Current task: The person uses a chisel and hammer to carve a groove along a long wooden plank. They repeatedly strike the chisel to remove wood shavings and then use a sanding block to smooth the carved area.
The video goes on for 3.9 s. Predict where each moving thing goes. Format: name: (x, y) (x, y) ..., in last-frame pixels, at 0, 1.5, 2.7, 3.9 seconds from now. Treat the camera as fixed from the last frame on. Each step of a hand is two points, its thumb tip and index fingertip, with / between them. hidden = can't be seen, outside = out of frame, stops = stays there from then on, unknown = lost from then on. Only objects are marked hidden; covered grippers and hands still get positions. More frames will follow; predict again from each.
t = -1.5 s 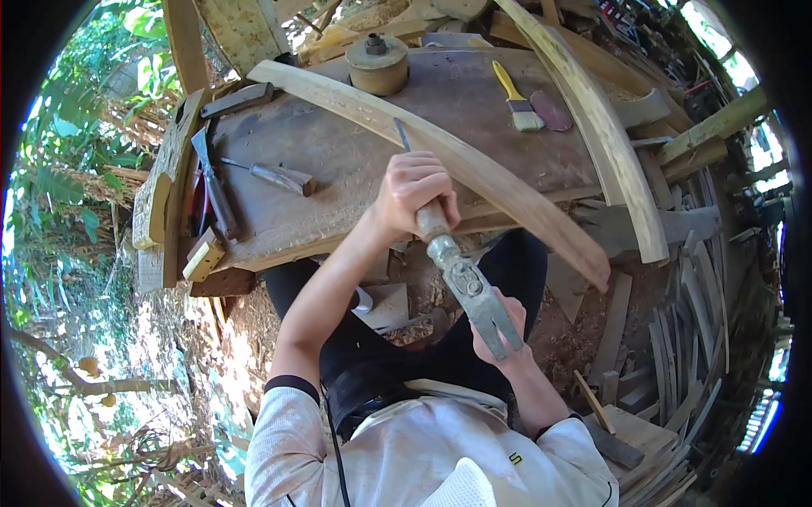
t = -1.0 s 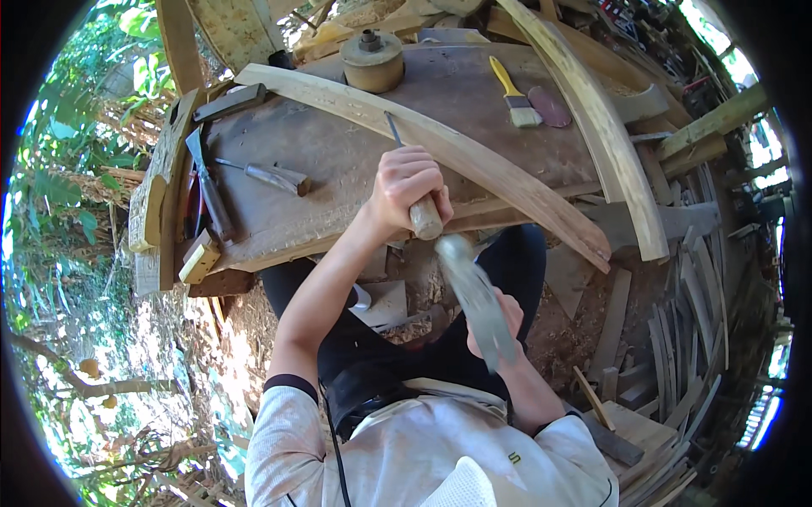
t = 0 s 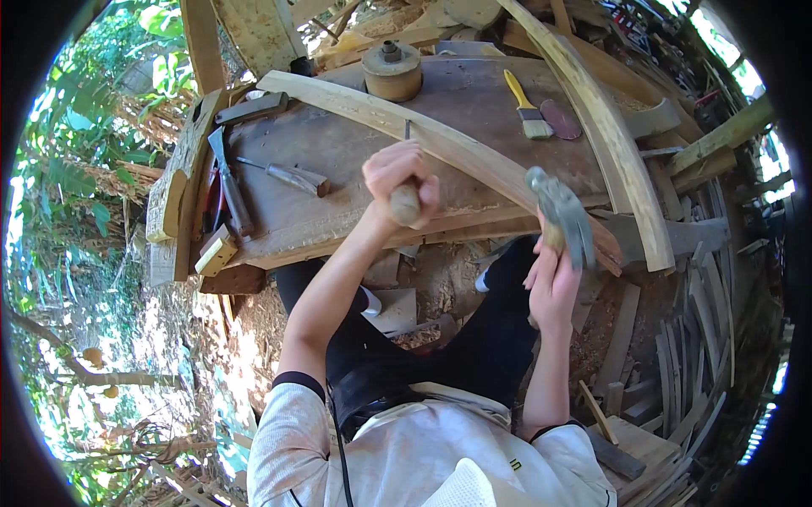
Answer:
narrow chisel with wooden handle: (405, 181) (403, 198) (406, 188) (406, 187)
claw hammer: (558, 226) (546, 205) (452, 311) (464, 355)
left hand: (431, 173)/(417, 181) (424, 203)/(413, 206) (428, 191)/(416, 195) (429, 190)/(417, 195)
right hand: (543, 246)/(533, 245) (539, 221)/(539, 229) (453, 323)/(467, 310) (444, 326)/(457, 304)

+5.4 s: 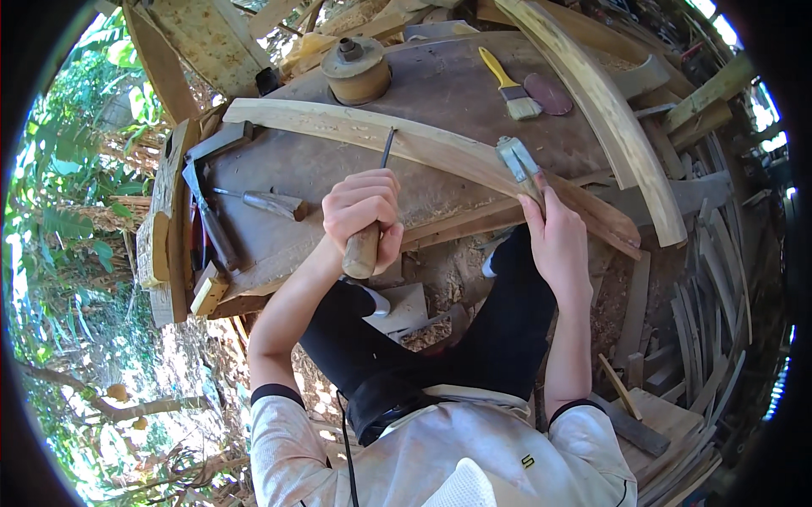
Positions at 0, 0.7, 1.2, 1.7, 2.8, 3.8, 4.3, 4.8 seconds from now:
narrow chisel with wooden handle: (372, 215) (375, 217) (377, 213) (398, 217) (386, 196) (380, 194) (386, 191) (381, 196)
claw hammer: (525, 177) (525, 171) (523, 171) (523, 170) (427, 328) (427, 345) (436, 353) (526, 247)
long wooden plank: (444, 148) (443, 145) (444, 144) (442, 143) (427, 135) stops
left hand: (399, 217)/(383, 223) (402, 224)/(389, 227) (406, 221)/(390, 223) (423, 226)/(407, 230) (408, 194)/(391, 198) stops
right hand: (524, 197)/(540, 171) (524, 194)/(540, 176) (524, 194)/(540, 176) (524, 194)/(539, 174) (429, 340)/(451, 306) (428, 332)/(446, 309) (430, 328)/(442, 308) (507, 259)/(512, 244)

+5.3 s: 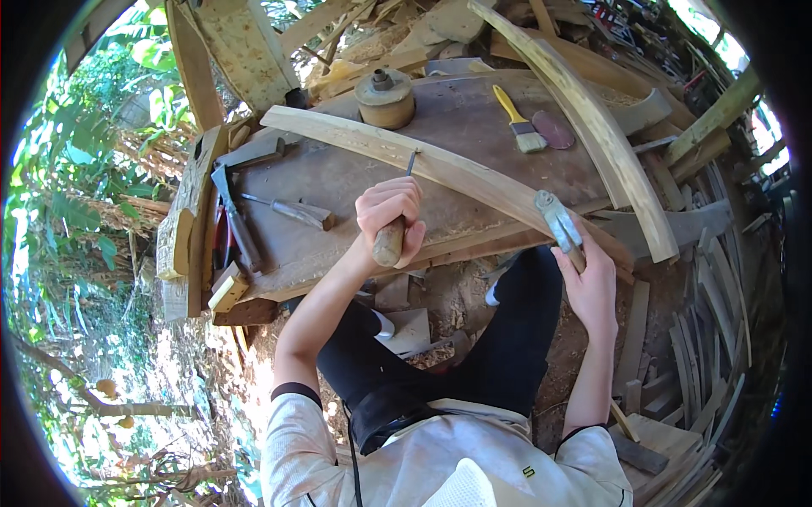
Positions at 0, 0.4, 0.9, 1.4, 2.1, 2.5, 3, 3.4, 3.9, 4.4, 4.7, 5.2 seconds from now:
narrow chisel with wooden handle: (396, 215) (380, 238) (412, 275) (420, 267) (414, 282) (415, 286) (415, 287) (412, 287) (411, 286) (413, 239) (416, 233) (406, 211)
claw hammer: (563, 231) (566, 240) (539, 299) (523, 311) (533, 313) (531, 314) (530, 315) (528, 317) (529, 317) (508, 321) (516, 337) (469, 304)
long wooden plank: (453, 170) (446, 177) (436, 227) (424, 224) (416, 232) (414, 232) (414, 233) (414, 232) (414, 233) (411, 207) stops
left hand: (421, 216)/(408, 220) (410, 236)/(395, 244) (444, 278)/(428, 282) (450, 267)/(425, 278) (444, 282)/(426, 291) (443, 285)/(427, 295) (439, 286)/(426, 294) (438, 287)/(425, 295) (438, 285)/(423, 294) (440, 240)/(425, 244) (453, 235)/(425, 233) (430, 214)/(416, 215)
right hand: (560, 245)/(574, 241) (570, 263)/(586, 257) (537, 321)/(551, 316) (512, 341)/(525, 344) (503, 356)/(523, 357) (499, 357)/(518, 357) (500, 358)/(518, 356) (499, 358)/(517, 356) (500, 357)/(518, 358) (506, 340)/(509, 315) (502, 347)/(510, 320) (478, 319)/(496, 297)

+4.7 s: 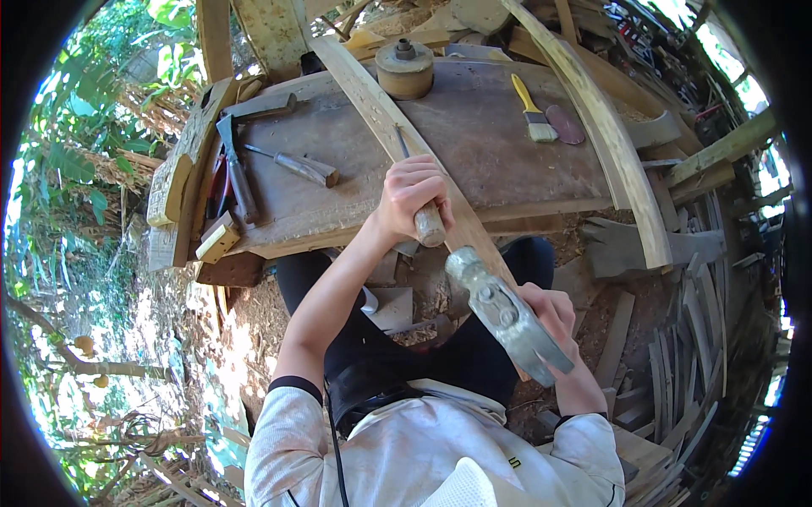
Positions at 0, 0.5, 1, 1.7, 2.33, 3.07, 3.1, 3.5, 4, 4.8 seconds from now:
narrow chisel with wooden handle: (420, 200) (413, 177) (412, 167) (414, 165) (417, 169) (331, 116) (327, 116) (302, 106) (369, 98) (376, 122)
claw hammer: (510, 317) (466, 278) (477, 272) (474, 275) (473, 257) (549, 248) (544, 253) (540, 256) (523, 288) (500, 307)
long wooden plank: (421, 160) (421, 160) (421, 160) (421, 160) (421, 160) (447, 169) (448, 171) (447, 177) (447, 181) (418, 173)
left hand: (457, 207)/(430, 201) (436, 184)/(422, 182) (448, 189)/(427, 181) (450, 183)/(427, 174) (444, 177)/(429, 175) (359, 102)/(355, 123) (343, 98)/(342, 119) (276, 78)/(286, 99) (395, 103)/(378, 99) (375, 131)/(385, 111)
right hand: (494, 326)/(505, 299) (473, 295)/(494, 274) (492, 271)/(507, 262) (492, 279)/(504, 261) (489, 269)/(505, 251) (534, 267)/(561, 271) (530, 273)/(558, 275) (519, 278)/(534, 273) (506, 304)/(517, 297) (481, 323)/(490, 314)

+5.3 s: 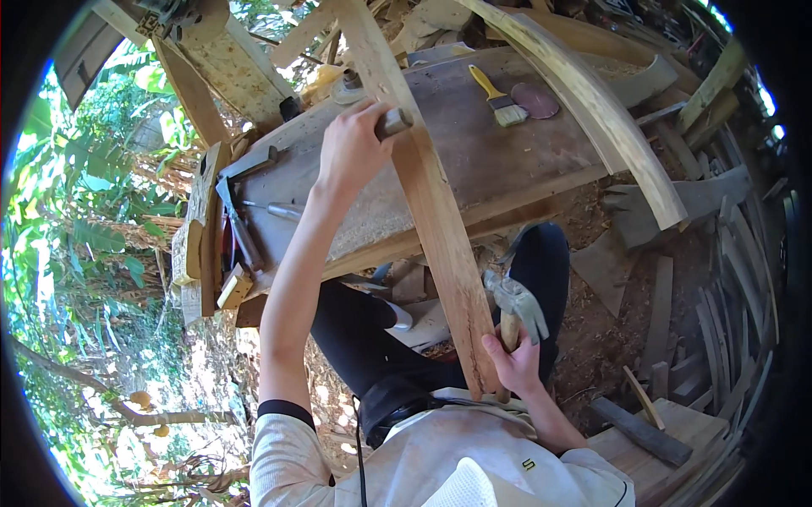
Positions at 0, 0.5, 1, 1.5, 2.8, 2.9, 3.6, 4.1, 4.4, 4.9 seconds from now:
narrow chisel with wooden handle: (378, 127) (417, 220) (324, 111) (413, 59) (405, 41) (415, 45) (435, 49) (438, 51) (433, 54) (441, 55)
claw hammer: (514, 314) (504, 305) (485, 308) (471, 318) (425, 310) (418, 306) (389, 315) (385, 311) stops
long wooden plank: (422, 177) (445, 173) (440, 188) (436, 191) (414, 181) (414, 177) stops
left hand: (388, 134)/(390, 112) (446, 201)/(432, 204) (322, 78)/(328, 80) outside/(396, 3) outside/(411, 14) outside/(419, 12) outside/(441, 18) outside/(451, 18) outside/(446, 18) outside/(466, 25)
right hand: (484, 336)/(495, 337) (476, 329)/(481, 330) (459, 331)/(463, 324) (437, 347)/(453, 344) (391, 337)/(411, 336) (383, 334)/(403, 333) (356, 329)/(370, 324) (356, 319)/(371, 328) (355, 320)/(371, 328) (361, 317)/(373, 326)

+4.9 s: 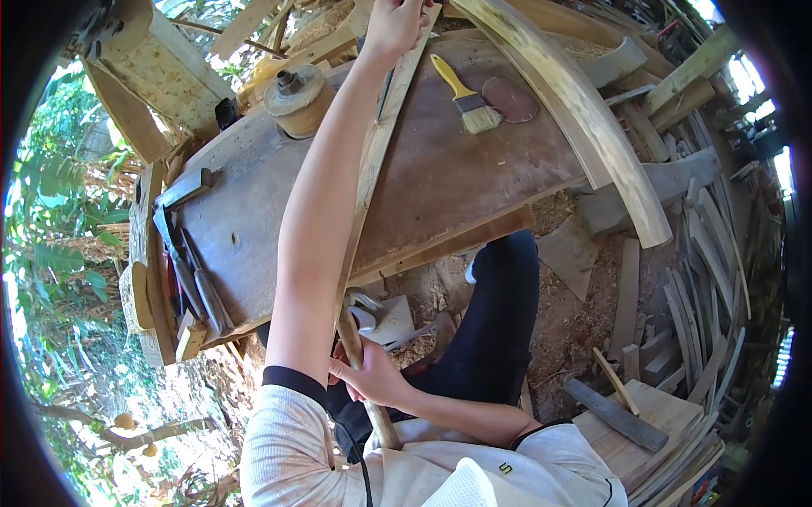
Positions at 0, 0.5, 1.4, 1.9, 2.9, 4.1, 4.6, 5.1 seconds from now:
narrow chisel with wooden handle: (396, 44) (405, 40) (401, 32) (403, 24) (390, 19) (379, 31) (370, 23) (375, 23)
claw hammer: (351, 342) (533, 228) (570, 72) (577, 78) (586, 51) (568, 65) (580, 66) hidden
long wooden plank: (364, 188) (384, 182) stops
left hand: outside/(429, 7) outside/(433, 13) (439, 16)/(420, 33) (431, 9)/(410, 28) (419, 0)/(404, 17) (415, 9)/(394, 27) outside/(385, 21) (407, 1)/(387, 20)
right hand: (324, 358)/(338, 361) (523, 255)/(506, 245) outside outside outside outside outside outside

